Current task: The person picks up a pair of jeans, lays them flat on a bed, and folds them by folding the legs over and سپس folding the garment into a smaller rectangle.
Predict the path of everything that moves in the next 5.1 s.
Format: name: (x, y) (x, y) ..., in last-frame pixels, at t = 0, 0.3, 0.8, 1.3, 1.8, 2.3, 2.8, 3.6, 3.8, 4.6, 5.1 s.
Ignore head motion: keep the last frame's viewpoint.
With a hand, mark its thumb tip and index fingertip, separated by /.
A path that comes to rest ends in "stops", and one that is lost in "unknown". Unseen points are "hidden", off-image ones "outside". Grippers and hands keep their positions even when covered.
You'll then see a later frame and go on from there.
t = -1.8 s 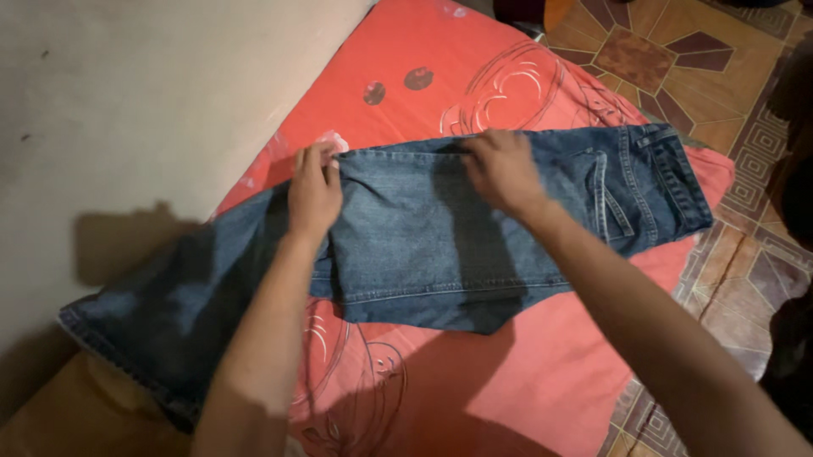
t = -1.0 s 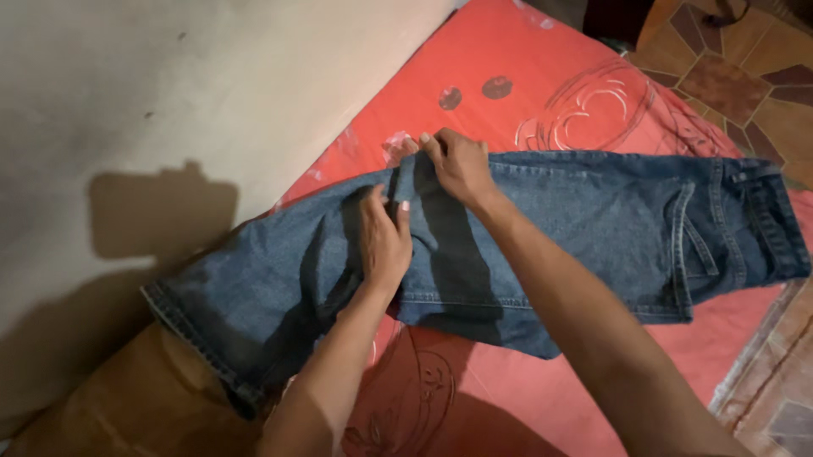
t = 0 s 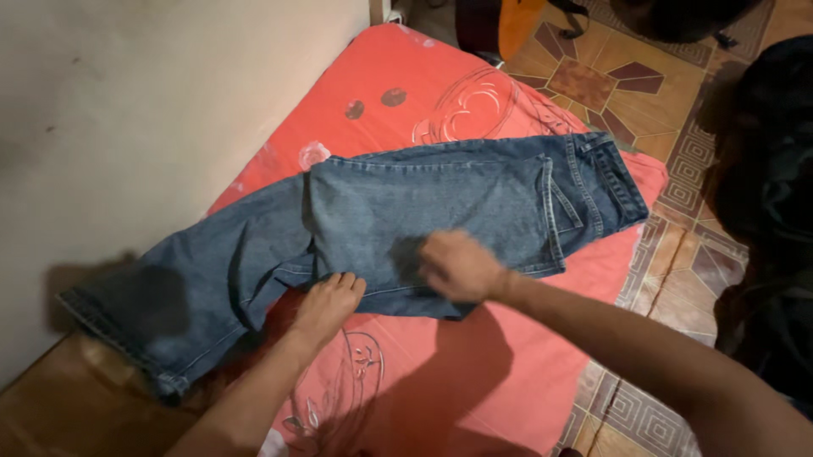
blue denim jeans: (381, 228) (380, 233) (395, 216) (402, 204) (403, 218) (402, 221) (412, 219) (395, 215) (402, 214) (385, 206) (389, 209)
left hand: (347, 295)/(353, 290) (380, 282)/(370, 273) (415, 264)/(401, 208) (428, 277)/(432, 234) (394, 159)/(383, 146) (389, 173)/(376, 148) (409, 230)/(388, 183) (277, 287)/(264, 276) (240, 335)/(231, 299) (82, 317)/(75, 297) (118, 281)/(107, 272)
right hand: (428, 276)/(427, 260) (529, 197)/(553, 207) (564, 160)/(586, 155) (599, 160)/(623, 147) (488, 154)/(491, 143) (465, 176)/(467, 148) (526, 184)/(543, 147) (360, 284)/(346, 272) (341, 273)/(335, 261) (335, 288)/(332, 283) (288, 310)/(271, 264)

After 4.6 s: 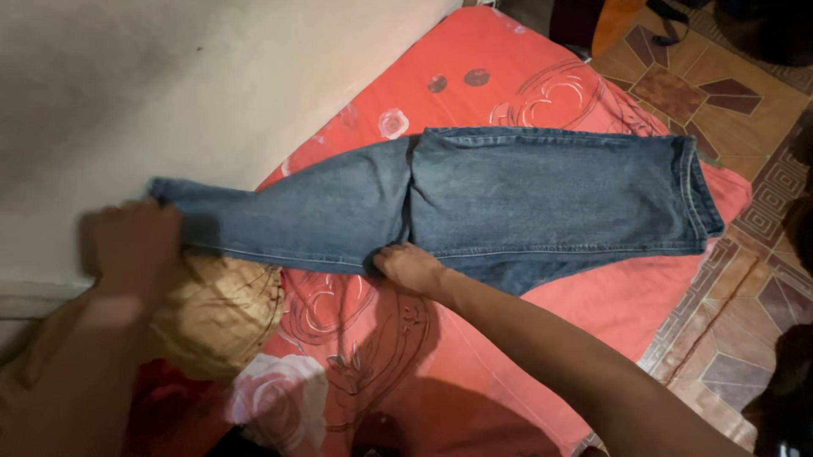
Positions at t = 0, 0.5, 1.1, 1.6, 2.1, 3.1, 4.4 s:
blue denim jeans: (451, 197) (458, 200) (483, 212) (525, 206) (533, 203) (520, 209) (534, 211)
left hand: (163, 257)/(160, 239) (198, 230)/(188, 220) (342, 223)/(338, 212) (403, 206)/(401, 178) (485, 157)/(474, 147) (392, 174)/(385, 160) (456, 132)/(448, 138)
right hand: (387, 271)/(385, 266) (347, 283)/(337, 236) (333, 181)/(318, 185) (447, 183)/(446, 198) (468, 206)/(467, 196) (522, 146)/(520, 156) (664, 199)/(677, 202)

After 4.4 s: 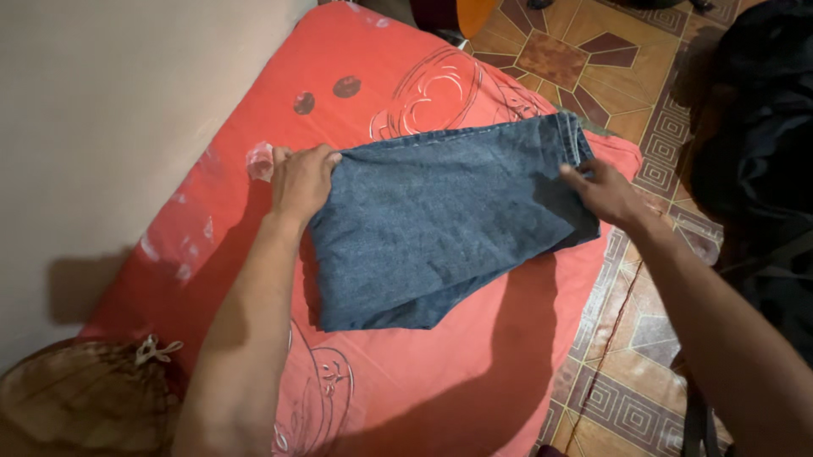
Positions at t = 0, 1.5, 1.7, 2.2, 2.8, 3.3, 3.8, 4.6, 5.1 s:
blue denim jeans: (445, 216) (457, 205) (459, 205) (449, 213) (441, 215) (434, 209) (424, 209) (437, 204) (432, 201)
left hand: (338, 154)/(331, 162) (323, 152)/(310, 135) (343, 171)/(330, 151) (391, 209)/(377, 170) (394, 212)/(368, 170) (432, 281)/(425, 230) (455, 284)/(451, 241) (438, 277)/(458, 241) (448, 277)/(459, 237)
right hand: (567, 172)/(581, 170) (352, 328)/(333, 292) (351, 328)/(326, 303) (407, 226)/(402, 185) (504, 171)/(511, 135) (523, 218)/(523, 178) (547, 162)/(569, 167) (568, 133)/(576, 144) (566, 100)/(592, 94)

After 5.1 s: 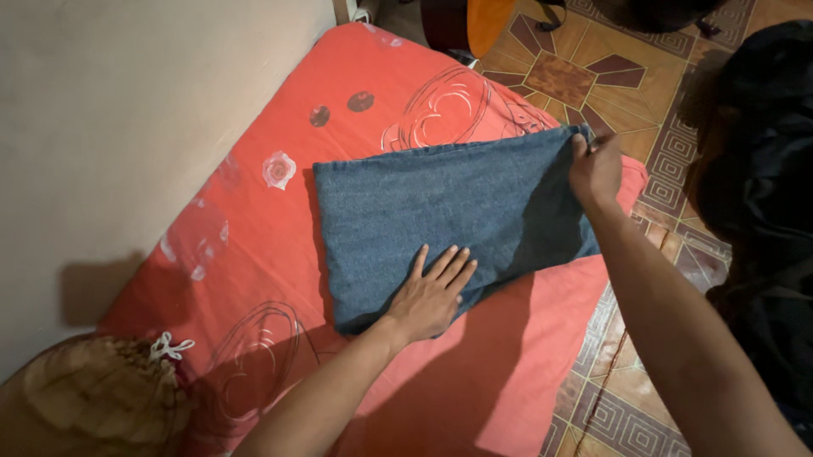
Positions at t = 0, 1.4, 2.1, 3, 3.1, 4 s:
blue denim jeans: (445, 222) (446, 237) (454, 233) (457, 234) (461, 237) (456, 231)
left hand: (457, 299)/(471, 260) (417, 239)/(399, 197) (414, 283)/(399, 242) (348, 296)/(327, 288) (353, 303)/(337, 301) (355, 317)/(335, 304)
right hand: (580, 134)/(605, 131) (464, 214)/(474, 173) (430, 269)/(428, 230) (439, 293)/(424, 266) (396, 313)/(374, 290) (343, 231)/(327, 197)

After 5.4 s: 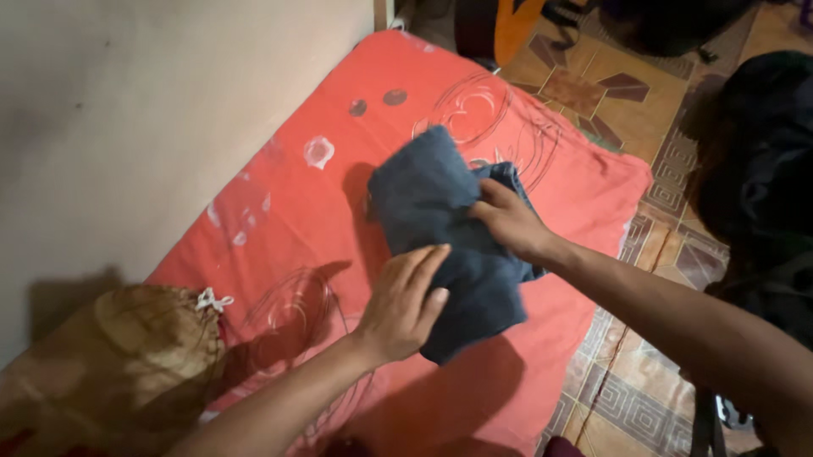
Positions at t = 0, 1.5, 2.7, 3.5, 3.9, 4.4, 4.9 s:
blue denim jeans: (451, 241) (477, 248) (485, 164) (470, 306) (469, 304) (460, 283) (443, 265)
left hand: (442, 288)/(442, 243) (471, 255)/(467, 213) (411, 192)/(411, 171) (418, 316)/(427, 307) (424, 241)/(426, 234) (408, 234)/(389, 227) (405, 223)/(385, 185)
right hand: (471, 207)/(460, 191) (487, 239)/(486, 206) (545, 186)/(549, 150) (533, 300)/(509, 288) (495, 263)/(504, 243) (467, 229)/(486, 218) (473, 220)/(495, 193)

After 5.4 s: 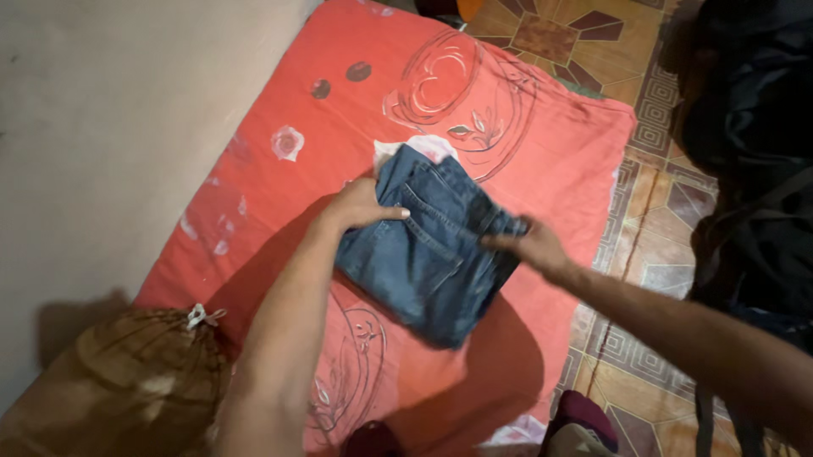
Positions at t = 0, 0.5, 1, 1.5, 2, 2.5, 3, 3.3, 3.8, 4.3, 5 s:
blue denim jeans: (429, 248) (444, 225) (440, 228) (443, 228) (443, 225) (445, 226) (441, 232) (439, 230) (435, 232) (438, 242) (442, 238)
left hand: (405, 219)/(397, 181) (374, 218)/(350, 205) (388, 265)/(379, 251) (380, 260)/(379, 254) (392, 219)/(381, 219) (401, 187)/(398, 203) (380, 185)/(368, 189) (435, 233)/(426, 191) (439, 259)/(422, 214) (406, 273)/(402, 234) (378, 259)/(353, 249)
right hand: (487, 242)/(502, 230) (503, 177)/(528, 157) (502, 235)/(515, 233) (516, 231)/(529, 233) (501, 192)/(515, 195) (486, 168)/(492, 171) (510, 166)/(505, 181) (488, 196)/(505, 201) (438, 256)/(433, 215) (483, 245)/(488, 202) (485, 214)/(513, 212)

